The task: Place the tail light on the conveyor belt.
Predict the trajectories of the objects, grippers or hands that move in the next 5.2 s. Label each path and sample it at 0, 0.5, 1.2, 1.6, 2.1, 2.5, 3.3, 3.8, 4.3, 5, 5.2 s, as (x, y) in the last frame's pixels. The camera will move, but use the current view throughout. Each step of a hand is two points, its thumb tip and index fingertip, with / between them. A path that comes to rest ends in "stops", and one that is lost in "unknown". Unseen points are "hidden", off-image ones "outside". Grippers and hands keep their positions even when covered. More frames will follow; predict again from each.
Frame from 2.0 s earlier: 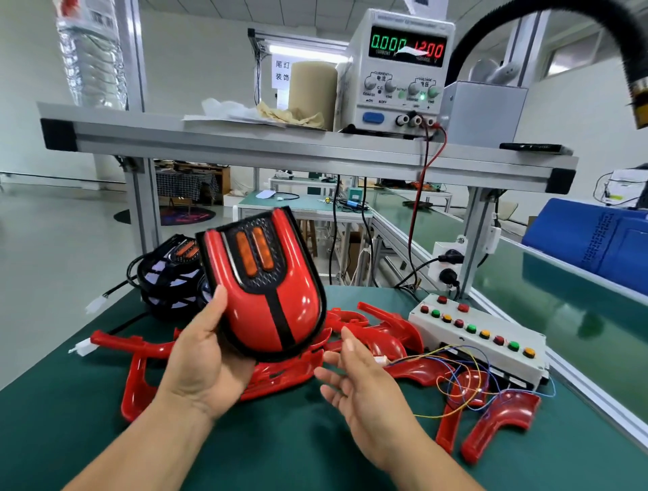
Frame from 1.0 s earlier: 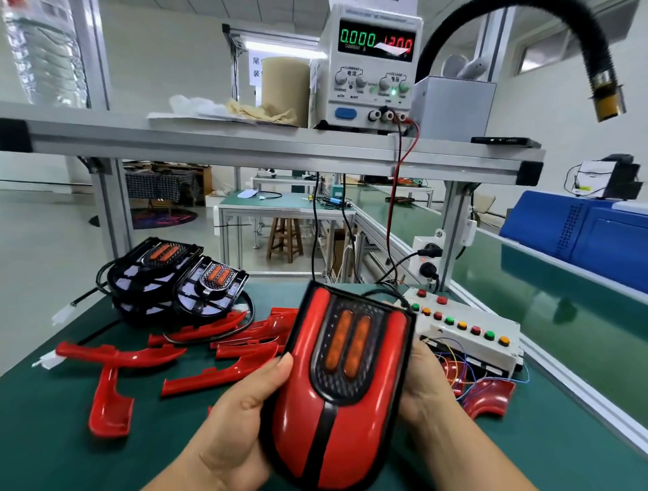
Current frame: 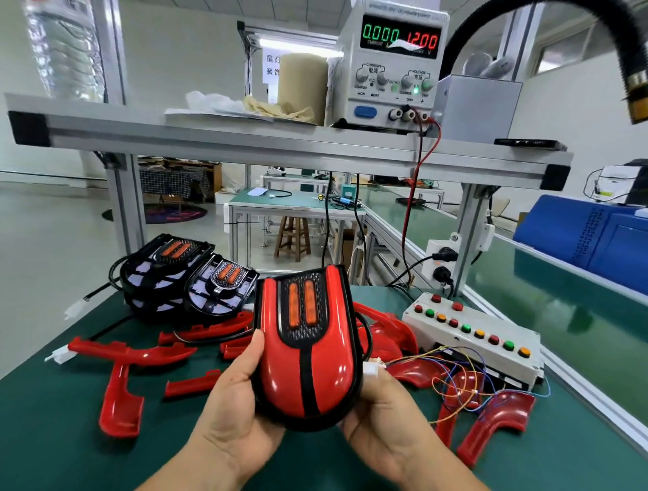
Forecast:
red and black finished tail light: (306, 346) (304, 347) (538, 312) outside outside (641, 295) outside outside hidden hidden hidden
left hand: (267, 330)/(312, 331) (268, 318)/(251, 300) (470, 288)/(474, 282) outside outside (637, 266)/(585, 260) (600, 263)/(597, 263) outside unknown
right hand: (324, 389)/(304, 365) (337, 346)/(314, 364) (615, 315)/(550, 343) outside outside outside outside outside unknown

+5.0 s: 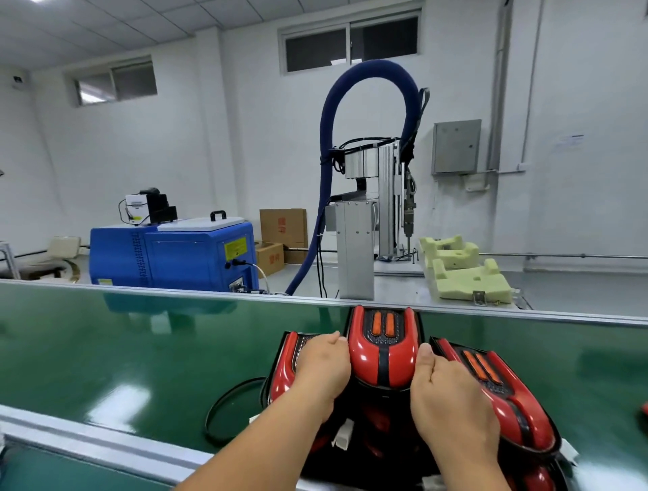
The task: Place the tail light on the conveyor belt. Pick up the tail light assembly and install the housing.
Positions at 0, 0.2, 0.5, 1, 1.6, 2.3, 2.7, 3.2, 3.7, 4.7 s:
left hand: (339, 337)/(348, 335) (342, 329)/(341, 322) (331, 321)/(328, 314) (193, 332)/(206, 329) unknown
right hand: (429, 341)/(417, 375) (440, 342)/(430, 379) (446, 337)/(430, 370) (210, 335)/(210, 330) unknown

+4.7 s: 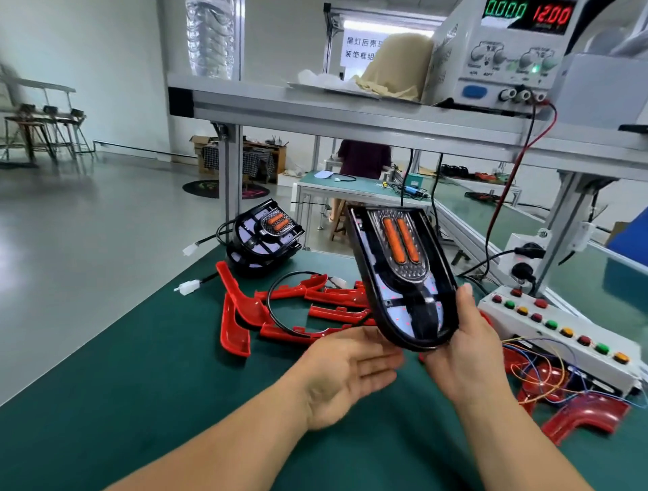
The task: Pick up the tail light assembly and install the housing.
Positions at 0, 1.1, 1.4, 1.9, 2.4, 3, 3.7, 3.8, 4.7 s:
black tail light assembly with cable: (405, 275) (364, 379) (362, 381) (335, 353) (335, 344) (349, 349) (352, 349) stops
curved red housing piece: hidden hidden hidden hidden (406, 315) (381, 310) (370, 309) stops
left hand: (381, 349)/(401, 342) (331, 308)/(352, 320) (323, 302)/(344, 316) (301, 284)/(316, 299) (296, 279)/(313, 296) (305, 275)/(334, 292) (332, 282)/(337, 289) (342, 301)/(336, 292) (343, 303)/(339, 294)
right hand: (455, 281)/(415, 276) (406, 329)/(441, 362) (428, 333)/(415, 322) (398, 343)/(397, 346) (447, 303)/(436, 307) (417, 301)/(411, 309) (413, 300)/(400, 316) (410, 303)/(400, 320) (402, 311)/(413, 308)

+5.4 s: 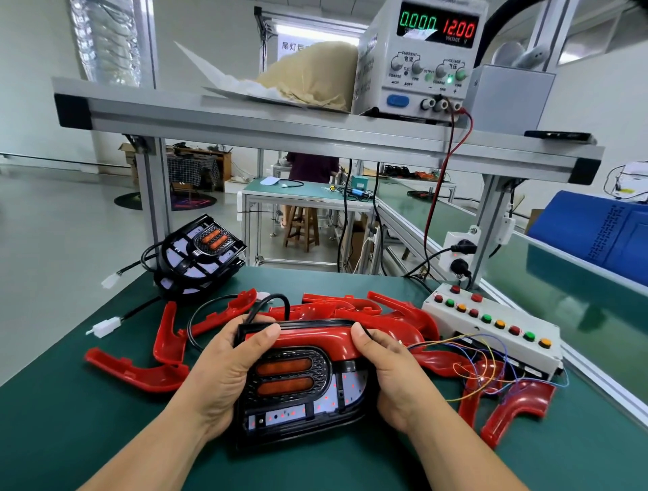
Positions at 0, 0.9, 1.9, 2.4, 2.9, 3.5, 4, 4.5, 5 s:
black tail light assembly with cable: (302, 382) (301, 383) (298, 381) (298, 377) (297, 373) (304, 323) (291, 317) (287, 315) (302, 320)
curved red housing piece: (312, 338) (311, 340) (307, 340) (308, 336) (305, 334) (316, 294) (301, 285) (296, 285) (314, 292)
curved red housing piece: (439, 362) (439, 362) (439, 362) (439, 362) (439, 362) (439, 362) (410, 347) (406, 310) (330, 359)
left hand: (279, 331)/(279, 320) (285, 336)/(278, 322) (283, 337)/(277, 321) (283, 329)/(277, 319) (272, 318)/(275, 317) (268, 325)/(284, 321) (253, 316)/(273, 316) (252, 314)/(267, 309) (256, 309)/(280, 311)
right hand: (346, 328)/(337, 340) (339, 348)/(332, 336) (338, 343)/(327, 339) (339, 339)/(330, 333) (335, 342)/(328, 334) (384, 320)/(382, 332) (428, 351)/(425, 349) (403, 315)/(413, 310) (358, 343)/(355, 336)

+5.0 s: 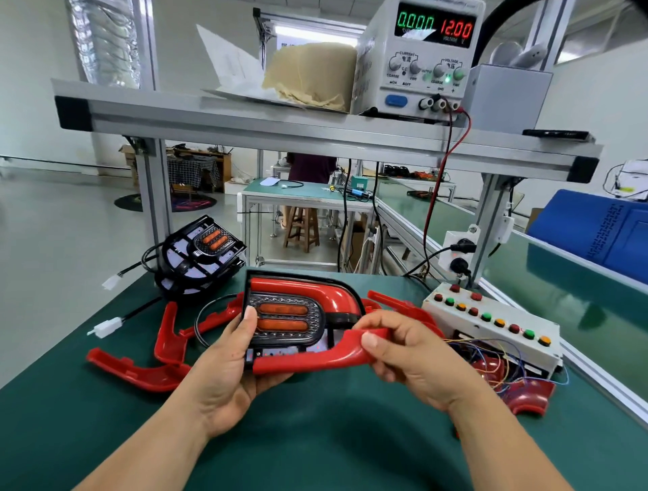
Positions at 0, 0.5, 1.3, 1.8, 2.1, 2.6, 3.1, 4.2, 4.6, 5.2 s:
black tail light assembly with cable: (302, 319) (303, 321) (308, 320) (312, 319) (314, 320) (318, 326) (320, 331) (332, 314) stops
curved red housing piece: (314, 292) (315, 293) (318, 290) (322, 289) (324, 290) (328, 294) (331, 301) (341, 288) stops
curved red housing piece: (329, 355) (314, 352) (319, 346) (321, 346) (323, 347) (328, 354) (328, 363) (341, 334) (336, 336) (341, 338)
left hand: (256, 309)/(280, 310) (256, 309)/(281, 308) (289, 353)/(281, 299) (298, 360)/(281, 291) (306, 370)/(287, 296) (304, 361)/(278, 283) (314, 382)/(276, 286) (300, 349)/(297, 310) (295, 346)/(299, 327) (297, 355)/(304, 335)
right hand: (358, 342)/(354, 335) (346, 335)/(355, 330) (350, 324)/(333, 328) (345, 335)/(336, 328) (346, 335)/(337, 323) (344, 332)/(337, 333) (360, 343)/(335, 339) (383, 315)/(352, 326) (383, 313)/(347, 327) (389, 316)/(350, 325)

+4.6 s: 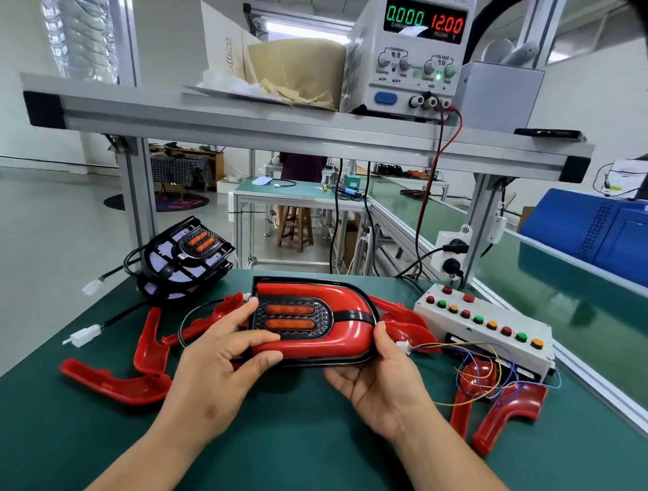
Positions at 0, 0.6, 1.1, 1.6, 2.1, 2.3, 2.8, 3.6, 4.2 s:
curved red housing piece: (322, 346) (327, 348) (326, 352) (324, 350) (323, 351) (323, 350) (324, 345) (316, 353) (324, 360)
left hand: (280, 355)/(285, 336) (282, 365)/(290, 344) (285, 372)/(291, 353) (271, 353)/(280, 341) (267, 353)/(278, 325) (268, 352)/(280, 325) (273, 344)/(289, 320) (281, 363)/(277, 319) (299, 365)/(292, 319)
right hand: (373, 318)/(336, 332) (379, 321)/(340, 330) (379, 319)/(338, 328) (359, 315)/(334, 320) (350, 329)/(335, 330) (352, 326)/(336, 327) (348, 335)/(337, 326) (338, 344)/(332, 329) (377, 305)/(348, 309)

